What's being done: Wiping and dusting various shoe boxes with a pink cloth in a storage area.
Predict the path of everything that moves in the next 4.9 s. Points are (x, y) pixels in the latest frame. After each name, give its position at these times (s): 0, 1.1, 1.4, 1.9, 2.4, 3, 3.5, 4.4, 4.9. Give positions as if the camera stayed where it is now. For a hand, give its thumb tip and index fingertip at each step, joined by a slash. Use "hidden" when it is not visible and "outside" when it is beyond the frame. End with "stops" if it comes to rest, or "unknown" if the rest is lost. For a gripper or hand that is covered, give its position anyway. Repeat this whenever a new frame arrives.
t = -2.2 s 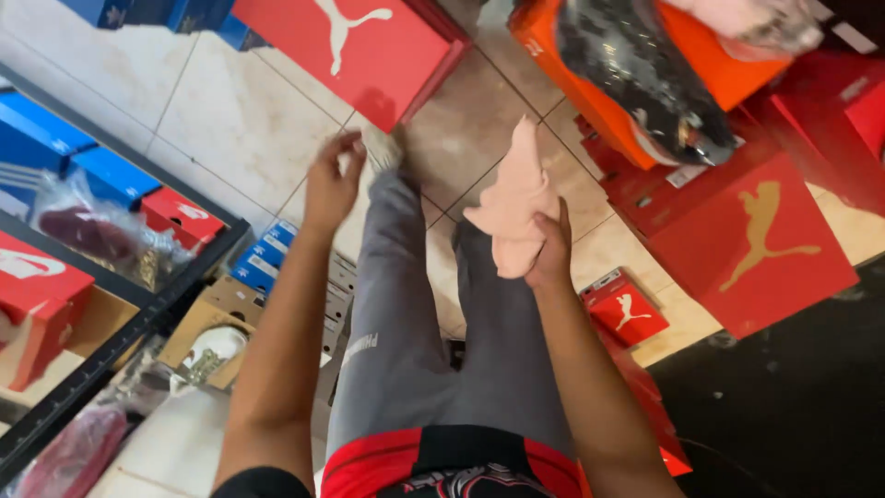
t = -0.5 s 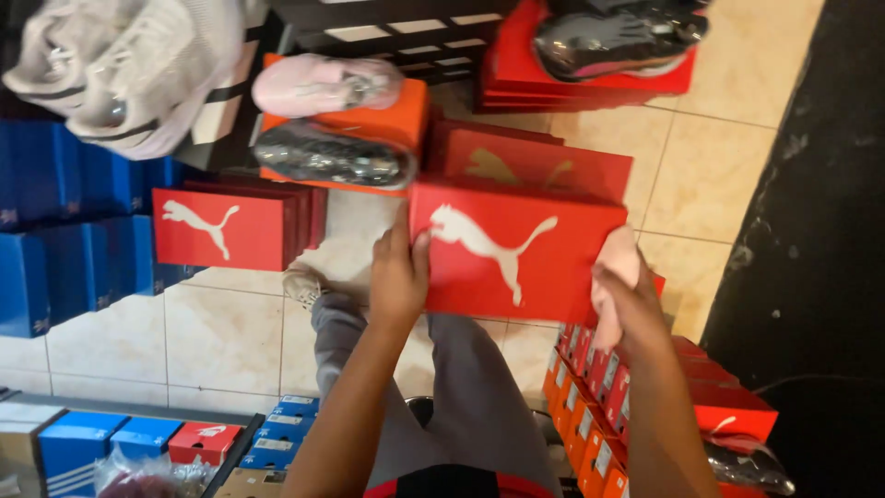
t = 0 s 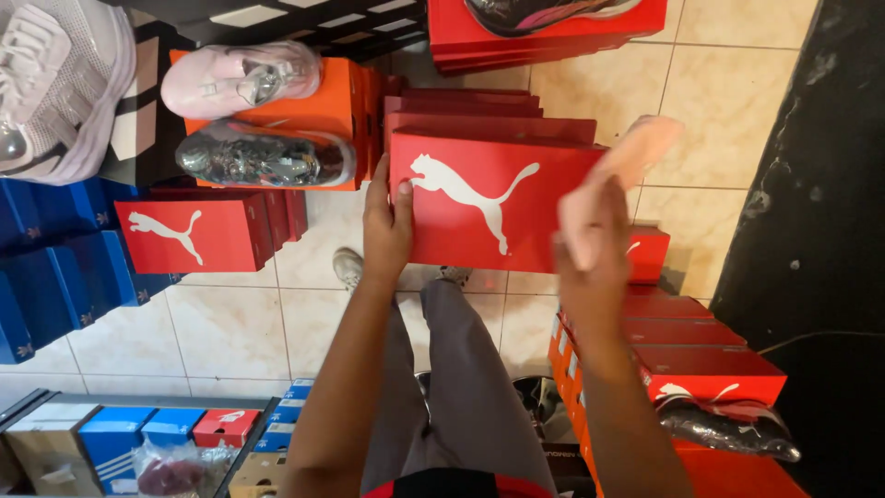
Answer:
pink cloth: (613, 187) (555, 183) (554, 191) (582, 160) (497, 142) (533, 137) (498, 138) (507, 120) (469, 131)
red Puma shoe box with white logo: (491, 201) (498, 206) (498, 206) (490, 203) (499, 213) (503, 214) (508, 213) (505, 192) (505, 190)
left hand: (402, 183)/(385, 153) (267, 215)/(304, 189) (324, 211)/(339, 185) (414, 185)/(397, 151) (411, 195)/(395, 161) (415, 193)/(400, 159) (417, 194)/(400, 160) (416, 175)/(397, 140) (394, 172)/(391, 139)
right hand: (555, 232)/(608, 185) (495, 207)/(529, 175) (493, 215)/(520, 179) (532, 206)/(560, 159) (490, 170)/(488, 139) (536, 168)/(519, 141) (521, 179)/(507, 148) (468, 201)/(465, 131) (430, 187)/(432, 127)

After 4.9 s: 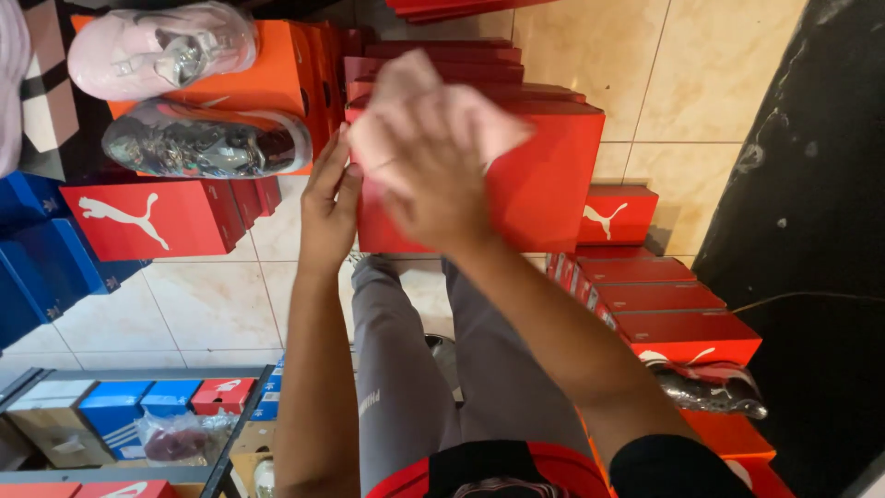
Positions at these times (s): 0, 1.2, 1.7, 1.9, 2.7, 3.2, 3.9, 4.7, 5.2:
pink cloth: (431, 122) (500, 165) (581, 168) (600, 134) (598, 241) (457, 240) (583, 238) (545, 239) (559, 237)
red Puma shoe box with white logo: (477, 180) (483, 168) (465, 174) (471, 170) (484, 170) (503, 169) (493, 169) (491, 166) (488, 161)
left hand: (352, 169)/(345, 132) (369, 177)/(357, 135) (363, 180)/(352, 139) (366, 180)/(355, 137) (376, 172)/(360, 130) (459, 93)/(435, 97) (454, 89)/(434, 90) (453, 94)/(431, 98) (448, 89)/(426, 96)
right hand: (393, 185)/(388, 120) (442, 198)/(461, 148) (502, 195)/(546, 154) (584, 128)/(604, 108) (615, 234)/(601, 225) (465, 234)/(459, 231) (588, 234)/(593, 202) (535, 223)/(556, 228) (559, 220)/(556, 186)

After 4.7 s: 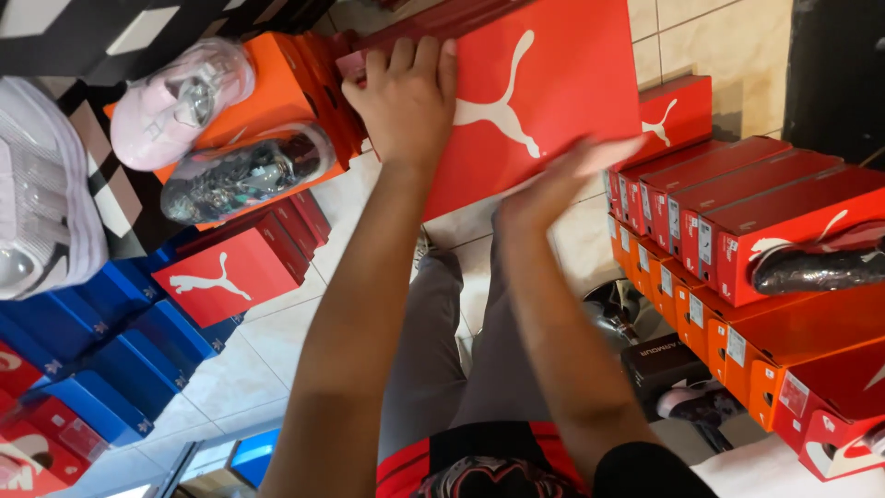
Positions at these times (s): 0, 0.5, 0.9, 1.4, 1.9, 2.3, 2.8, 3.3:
pink cloth: (597, 158) (613, 152) (522, 199) (455, 224) (524, 158) (346, 188) (388, 168) (365, 136)
red Puma shoe box with white logo: (512, 104) (507, 100) (508, 94) (514, 88) (485, 97) (483, 93) (492, 79) (490, 85)
left hand: (447, 45)/(428, 61) (440, 43)/(423, 61) (443, 43)/(426, 60) (444, 45)/(424, 57) (558, 259)/(530, 156) (376, 204)/(339, 179) (380, 148)/(354, 113) (359, 128)/(342, 101)
right hand: (580, 143)/(605, 143) (606, 132)/(590, 100) (593, 153)/(552, 99) (442, 221)/(430, 209) (614, 187)/(532, 204) (534, 92)/outside (528, 88)/outside (533, 95)/outside

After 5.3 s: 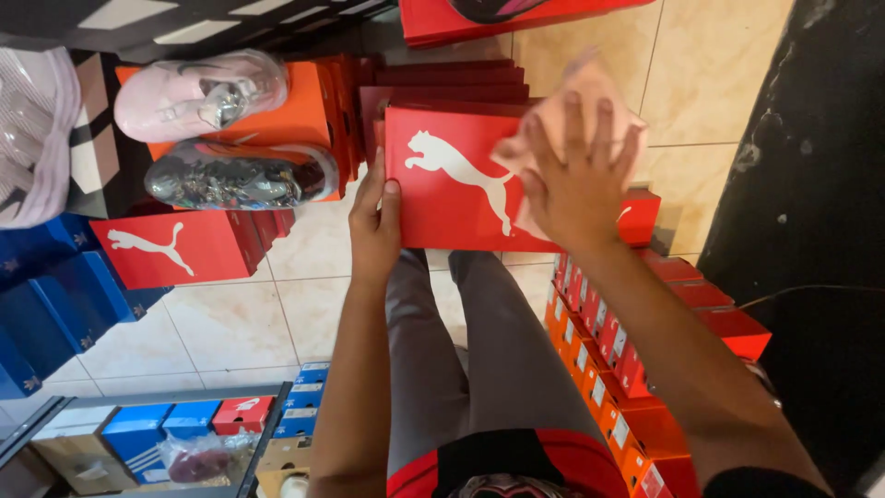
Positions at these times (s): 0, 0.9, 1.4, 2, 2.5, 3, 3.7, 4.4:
pink cloth: (574, 138) (520, 179) (555, 190) (608, 252) (723, 130) (571, 9) (476, 45) (638, 41)
red Puma shoe box with white logo: (491, 180) (502, 184) (504, 183) (509, 189) (544, 144) (518, 126) (532, 144) (532, 125)
left hand: (391, 183)/(380, 150) (390, 185)/(383, 153) (392, 188)/(383, 154) (398, 194)/(389, 157) (382, 58)/outside (389, 2)/outside (391, 11)/outside (393, 19)/outside
right hand: (512, 174)/(516, 120) (478, 215)/(468, 172) (503, 215)/(532, 167) (609, 229)/(603, 236) (662, 139)/(648, 141) (522, 40)/outside (484, 55)/(519, 5) (591, 47)/(640, 10)

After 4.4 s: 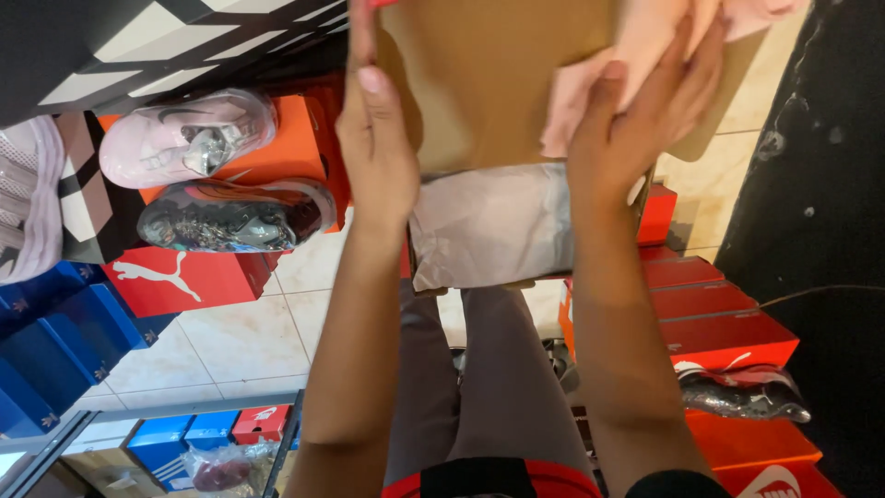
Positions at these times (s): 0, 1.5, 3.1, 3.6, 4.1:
pink cloth: (643, 62) (598, 41) hidden (626, 206) outside
red Puma shoe box with white logo: (526, 180) (542, 179) (581, 263) (491, 230) (764, 292)
left hand: (367, 75)/(354, 5) (388, 48)/outside (375, 260)/(427, 217) (398, 238)/(405, 237) (714, 286)/(690, 264)
right hand: (591, 69)/(644, 29) (533, 71)/(594, 2) (749, 437)/(705, 457) (642, 225)/(634, 220) (877, 312)/(838, 290)

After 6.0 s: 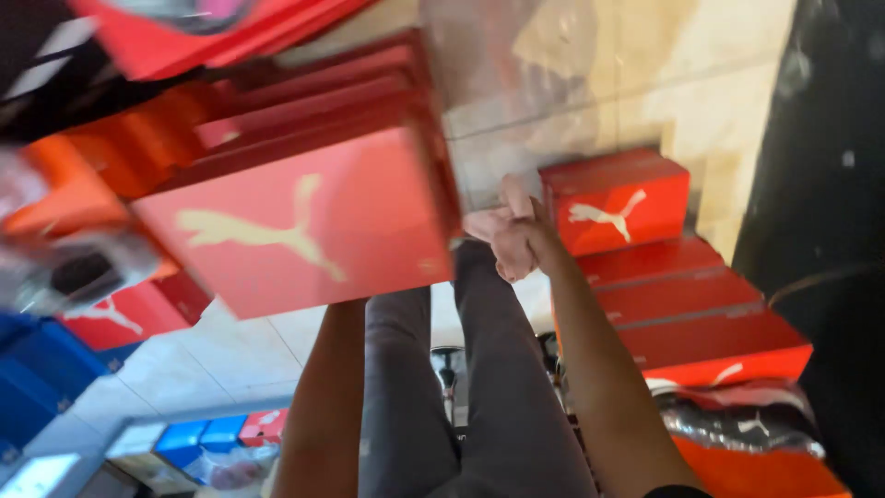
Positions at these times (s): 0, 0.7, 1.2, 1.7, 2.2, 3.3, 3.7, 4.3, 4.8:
pink cloth: (503, 228) (521, 237) (536, 245) (541, 287) (300, 445) (202, 296) (193, 276) (208, 311) (185, 458)
red Puma shoe box with white logo: (118, 315) (118, 315) (118, 315) (118, 315) (118, 315) (115, 305) (144, 293) (124, 344) outside
left hand: (415, 251)/(420, 242) (320, 251)/(336, 249) (289, 288)/(307, 280) (308, 407)/(311, 376) (222, 486)/(227, 460) (136, 293)/(118, 288) (146, 278)/(117, 268) (91, 354)/(110, 337) outside
right hand: (508, 207)/(515, 192) (440, 215)/(446, 211) (526, 235)/(535, 223) (556, 283)/(555, 269) (284, 470)/(292, 415) (186, 295)/(200, 282) (183, 279)/(197, 270) (191, 314)/(217, 295) (158, 482)/(209, 434)

